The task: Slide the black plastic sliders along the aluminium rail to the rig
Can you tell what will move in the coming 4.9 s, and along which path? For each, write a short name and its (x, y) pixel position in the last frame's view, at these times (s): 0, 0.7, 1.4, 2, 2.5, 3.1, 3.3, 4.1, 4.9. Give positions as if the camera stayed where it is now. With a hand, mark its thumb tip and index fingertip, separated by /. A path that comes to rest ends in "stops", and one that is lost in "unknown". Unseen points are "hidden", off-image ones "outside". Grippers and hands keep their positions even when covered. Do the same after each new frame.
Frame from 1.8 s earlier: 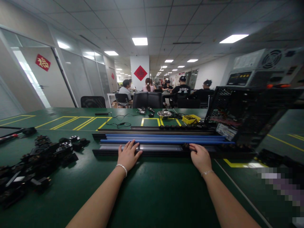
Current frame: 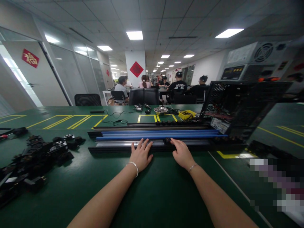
black plastic slider: (167, 141) (166, 142) (155, 143) (144, 141) (136, 142) (125, 142) (121, 141) (104, 144) hidden
left hand: (152, 155)/(153, 143) (172, 155)/(170, 143) (160, 153)/(160, 142) (150, 152)/(149, 142) (145, 150)/(142, 142) (132, 148)/(130, 142) (128, 147)/(127, 142) (112, 146)/(111, 141) unknown
right hand: (176, 151)/(170, 139) (179, 153)/(173, 140) (179, 152)/(173, 142) stops

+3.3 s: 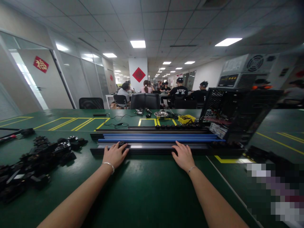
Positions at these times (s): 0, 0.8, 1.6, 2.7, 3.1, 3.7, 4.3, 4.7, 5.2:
black plastic slider: (122, 144) (106, 146) hidden hidden hidden hidden hidden hidden hidden
black plastic slider: hidden hidden hidden hidden (215, 147) (212, 147) (206, 146) (203, 147) (197, 147)
left hand: (128, 150)/(127, 144) (113, 149)/(112, 144) unknown
right hand: (174, 153)/(172, 148) (176, 154)/(172, 146) (176, 154)/(172, 148) (180, 150)/(178, 143) (210, 148)/(220, 143) (206, 148)/(217, 143) (206, 150)/(211, 142) (203, 151)/(206, 143) (201, 151)/(201, 143)

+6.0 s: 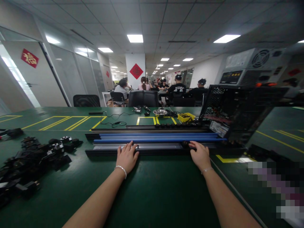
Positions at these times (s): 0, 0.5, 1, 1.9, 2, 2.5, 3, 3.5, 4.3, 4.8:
black plastic slider: (186, 145) (182, 145) (176, 145) (169, 145) (169, 145) (167, 145) (159, 144) (154, 145) (143, 145) (136, 144)
right hand: (193, 150)/(190, 142) (190, 151)/(185, 143) (185, 152)/(179, 143) (184, 154)/(175, 142) (185, 154)/(178, 141) stops

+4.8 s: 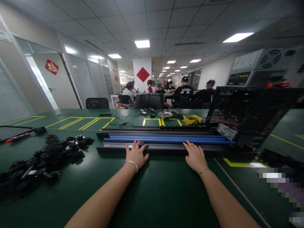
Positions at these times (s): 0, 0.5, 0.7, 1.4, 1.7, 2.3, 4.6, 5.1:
black plastic slider: (141, 144) (135, 144) (132, 144) (122, 144) (117, 145) (109, 144) hidden hidden
left hand: (149, 154)/(146, 145) (141, 154)/(140, 144) (138, 154)/(138, 144) (128, 153)/(127, 144) (124, 153)/(124, 144) (116, 151)/(115, 144) (138, 148)/(137, 140) (146, 148)/(145, 142)

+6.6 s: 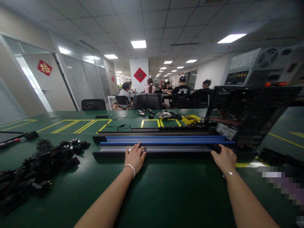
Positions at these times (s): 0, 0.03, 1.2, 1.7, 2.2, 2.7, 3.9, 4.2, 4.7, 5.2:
black plastic slider: (216, 148) (216, 148) (204, 147) (198, 147) (194, 147) (190, 148) (185, 148) (184, 148) (181, 147) (177, 147)
right hand: (213, 150)/(219, 145) (213, 150)/(219, 145) (209, 150)/(206, 145) (207, 150)/(200, 147) (205, 150)/(197, 147) (200, 151)/(193, 147) (194, 152)/(188, 145) (193, 152)/(187, 147) (191, 152)/(184, 147) (186, 153)/(180, 147)

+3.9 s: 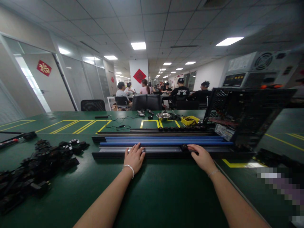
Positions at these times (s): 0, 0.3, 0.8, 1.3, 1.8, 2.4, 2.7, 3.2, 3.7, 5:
black plastic slider: (184, 148) (182, 148) (180, 148) (176, 148) (173, 148) (169, 148) (168, 148) (165, 148) (161, 148) (154, 148)
right hand: (193, 152)/(187, 146) (191, 153)/(186, 147) (189, 153)/(183, 147) (185, 154)/(179, 147) (181, 156)/(176, 147) (178, 158)/(173, 147) (177, 158)/(171, 147) (174, 160)/(168, 147) (172, 161)/(165, 147) (178, 159)/(172, 147)

